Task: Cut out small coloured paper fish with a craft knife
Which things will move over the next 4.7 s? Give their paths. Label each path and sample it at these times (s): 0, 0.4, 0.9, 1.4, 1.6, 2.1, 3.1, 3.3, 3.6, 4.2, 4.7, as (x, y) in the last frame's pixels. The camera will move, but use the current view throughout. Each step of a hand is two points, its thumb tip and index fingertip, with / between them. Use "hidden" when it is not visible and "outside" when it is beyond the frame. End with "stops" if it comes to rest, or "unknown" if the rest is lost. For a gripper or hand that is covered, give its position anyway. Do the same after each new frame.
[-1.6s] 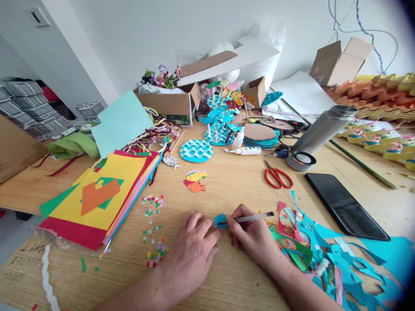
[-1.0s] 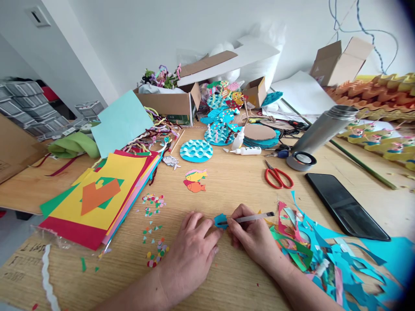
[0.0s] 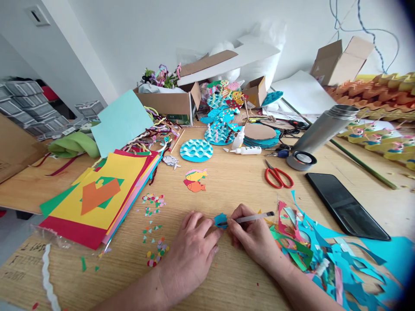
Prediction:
clear pen with black ends: (246, 219) (250, 218) (256, 216) (255, 215) (253, 214) (251, 215) (247, 213) stops
left hand: (216, 245)/(229, 232) (214, 244)/(227, 233) (212, 242)/(224, 231) (213, 244)/(224, 232) (214, 244)/(223, 235) (213, 244)/(222, 236) (215, 244)/(229, 231) stops
right hand: (225, 217)/(234, 226) (227, 215)/(236, 223) (232, 209)/(238, 218) (231, 209)/(237, 218) (230, 210)/(236, 217) (229, 212)/(234, 217) (226, 210)/(232, 218) stops

